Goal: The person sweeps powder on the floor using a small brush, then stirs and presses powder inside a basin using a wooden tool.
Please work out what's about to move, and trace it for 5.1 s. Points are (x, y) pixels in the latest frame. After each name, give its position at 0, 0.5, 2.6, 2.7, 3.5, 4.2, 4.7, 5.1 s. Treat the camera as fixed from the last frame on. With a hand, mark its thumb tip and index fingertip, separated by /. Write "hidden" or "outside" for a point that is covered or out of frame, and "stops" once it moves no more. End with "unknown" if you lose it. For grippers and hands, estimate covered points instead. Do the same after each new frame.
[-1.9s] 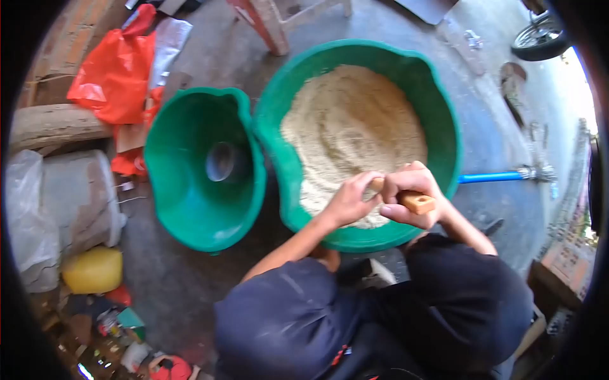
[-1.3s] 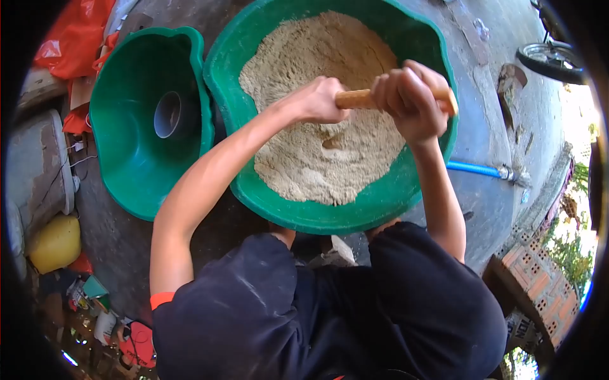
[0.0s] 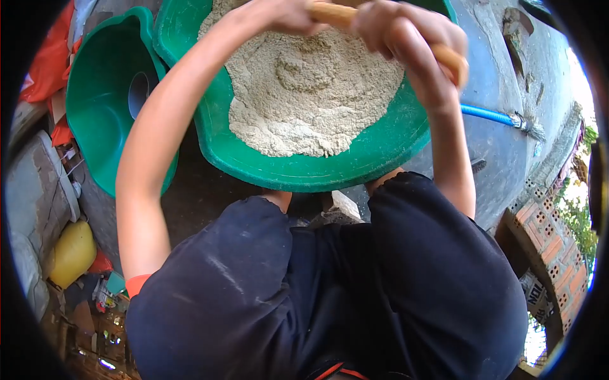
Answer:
wooden stirring stick: (322, 12) (367, 72) (348, 27) (311, 7) (364, 8) (332, 62) (327, 61) (354, 79)
left hand: (313, 27)/(313, 24) (375, 99)/(355, 92) (367, 51)/(371, 41) (320, 26)/(309, 9) (361, 11)/outside (322, 61)/(322, 52) (318, 59)/(317, 51) (347, 84)/(345, 81)
right hand: (372, 19)/(372, 41) (499, 36)/(471, 58) (310, 129)/(366, 95) (331, 69)/(356, 66) (400, 65)/(424, 81) (462, 209)/(465, 194) (450, 216)/(458, 203) (447, 182)/(467, 157)

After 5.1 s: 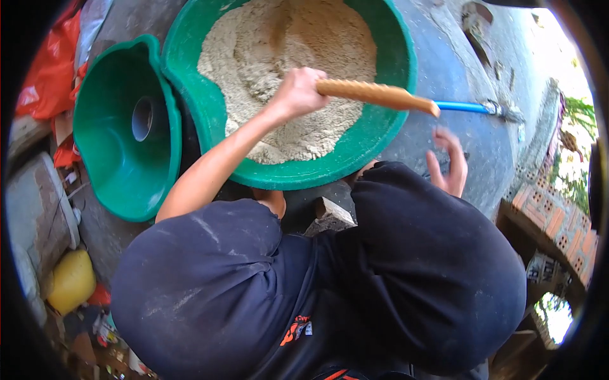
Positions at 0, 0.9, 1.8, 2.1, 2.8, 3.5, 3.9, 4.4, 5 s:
wooden stirring stick: (329, 87) (311, 59) (317, 52) (318, 64) (333, 42) (343, 66) (338, 81) (346, 77) (392, 59)
left hand: (324, 93)/(322, 91) (323, 73)/(306, 80) (330, 64)/(319, 71) (324, 82)/(312, 88) (356, 43)/(351, 41) (343, 86)/(328, 92) (321, 98)/(312, 103) (336, 95)/(315, 80) (227, 88)/(221, 93)
right hand: (425, 161)/(439, 136) outside/(356, 5) outside/(322, 7) outside/(361, 4) (289, 11)/(319, 21) (372, 8)/(383, 27) (386, 35)/(390, 53) (432, 40)/(429, 63) (437, 23)/(439, 48)

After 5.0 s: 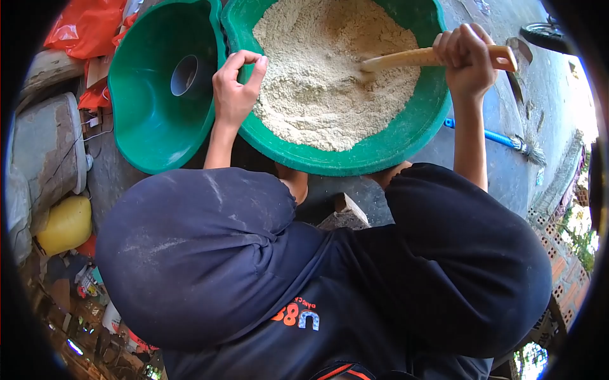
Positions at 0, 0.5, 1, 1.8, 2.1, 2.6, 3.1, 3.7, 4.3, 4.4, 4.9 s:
wooden stirring stick: (424, 57) outside (382, 53) (380, 68) (379, 58) (379, 64) (379, 68) (371, 16) (385, 66) (375, 68) (297, 81)
left hand: (264, 58)/(258, 63) (250, 54)/(250, 58) (245, 52)/(248, 60) (241, 52)/(247, 62) (246, 53)/(249, 63) (246, 54)/(249, 63) (247, 57)/(249, 65) (246, 56)/(247, 64) (235, 58)/(246, 65) stops
right hand: (469, 29)/(469, 54) outside (402, 19)/(410, 37) (395, 35)/(401, 54) (387, 28)/(395, 37) (384, 36)/(390, 42) (383, 39)/(393, 44) outside/(376, 13) (375, 27)/(395, 41) (364, 28)/(385, 43) (290, 58)/(319, 67)

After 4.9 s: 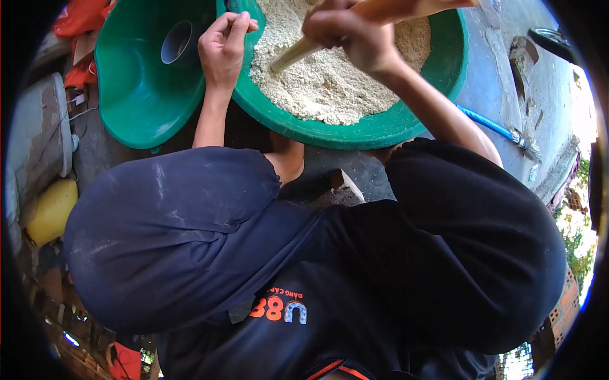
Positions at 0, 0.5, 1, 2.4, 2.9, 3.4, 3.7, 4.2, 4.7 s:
wooden stirring stick: (317, 40) outside (362, 17) (424, 30) (378, 17) (340, 17) outside (425, 41) (355, 16)
right hand: (313, 13)/(343, 28) outside (334, 23)/(360, 27) outside/(452, 13) outside/(386, 11) (329, 0)/(348, 11) outside (427, 18)/(444, 34) outside

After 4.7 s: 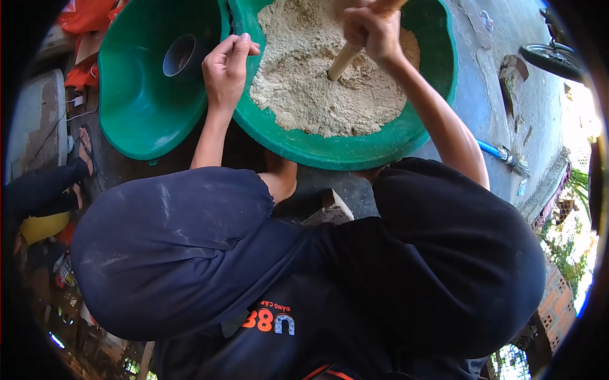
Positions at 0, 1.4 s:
wooden stirring stick: (354, 44) (402, 74)
right hand: (348, 9)/(364, 26) (406, 60)/(421, 73)

